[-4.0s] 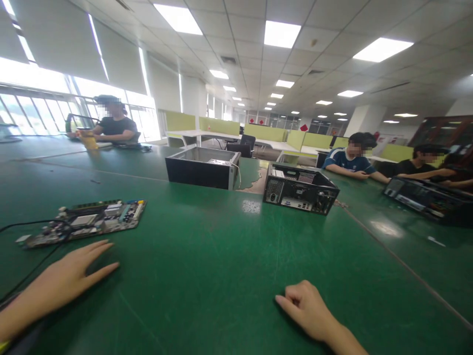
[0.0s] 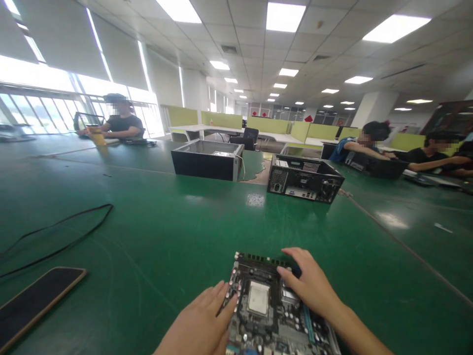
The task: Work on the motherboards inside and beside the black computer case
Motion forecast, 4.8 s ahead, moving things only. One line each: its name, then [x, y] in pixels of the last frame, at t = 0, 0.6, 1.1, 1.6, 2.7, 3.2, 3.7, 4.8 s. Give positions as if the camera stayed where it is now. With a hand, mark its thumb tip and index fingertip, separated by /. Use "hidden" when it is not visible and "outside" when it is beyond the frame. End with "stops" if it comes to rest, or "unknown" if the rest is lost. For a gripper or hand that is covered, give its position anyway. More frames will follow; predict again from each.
left hand: [224, 339]/[243, 303] [247, 259]/[247, 259] [240, 260]/[242, 263] [236, 259]/[240, 262] [239, 259]/[239, 260] stops
right hand: [282, 270]/[280, 256] [287, 264]/[281, 264] [286, 265]/[282, 267] stops

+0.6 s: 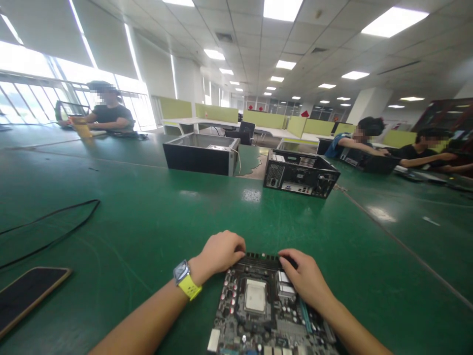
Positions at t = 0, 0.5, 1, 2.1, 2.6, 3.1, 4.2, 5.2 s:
left hand: [244, 254]/[244, 254] [237, 256]/[238, 258] [232, 255]/[236, 258] [236, 255]/[236, 256] [237, 254]/[235, 255] stops

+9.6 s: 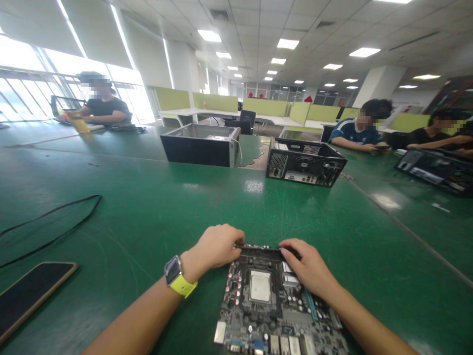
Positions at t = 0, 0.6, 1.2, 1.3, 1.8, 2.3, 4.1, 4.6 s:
black open computer case with blue fan: [305, 162] [305, 162] [305, 162] [305, 162] [305, 162] [305, 162] [302, 156] [305, 185]
loose motherboard: [274, 299] [274, 298] [274, 296] [273, 295] [176, 215] [134, 199] stops
left hand: [236, 249]/[240, 247] [283, 311]/[279, 289] [315, 341]/[303, 330] [312, 341]/[302, 328] [188, 233]/[200, 218] [213, 250]/[210, 254] [240, 281]/[236, 284] [244, 261]/[237, 270]
right hand: [284, 251]/[279, 249] [283, 250]/[279, 247] [304, 232]/[306, 244] [303, 232]/[304, 244] [302, 233]/[302, 243] [300, 234]/[301, 245] [289, 161]/[297, 161] [282, 185]/[292, 187]

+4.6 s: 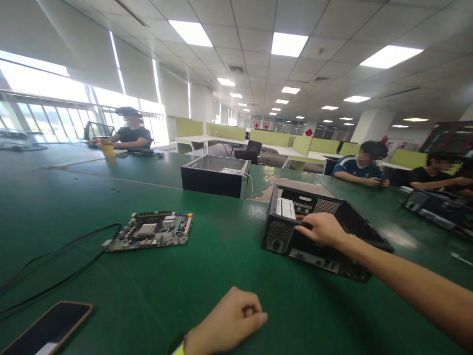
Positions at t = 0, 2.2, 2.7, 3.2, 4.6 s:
black open computer case with blue fan: [321, 233] [315, 353] stops
right hand: [298, 228]/[307, 230] [319, 294]/[315, 290] [318, 299]/[312, 288] [305, 295]/[307, 281] [302, 284]/[288, 274]

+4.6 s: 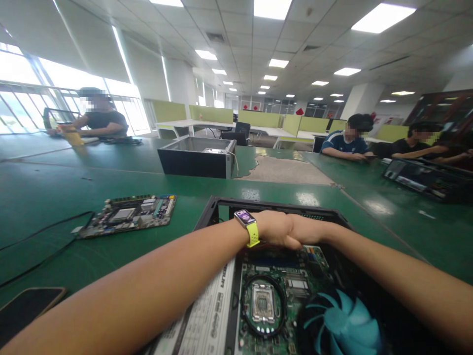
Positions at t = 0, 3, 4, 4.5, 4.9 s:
black open computer case with blue fan: [285, 294] [285, 294] [285, 294] [293, 256] [298, 232]
left hand: [300, 251]/[283, 241] [303, 182]/[306, 152] [292, 211]/[304, 181] unknown
right hand: [278, 246]/[267, 239] [299, 164]/[277, 169] [309, 348]/[303, 323] unknown

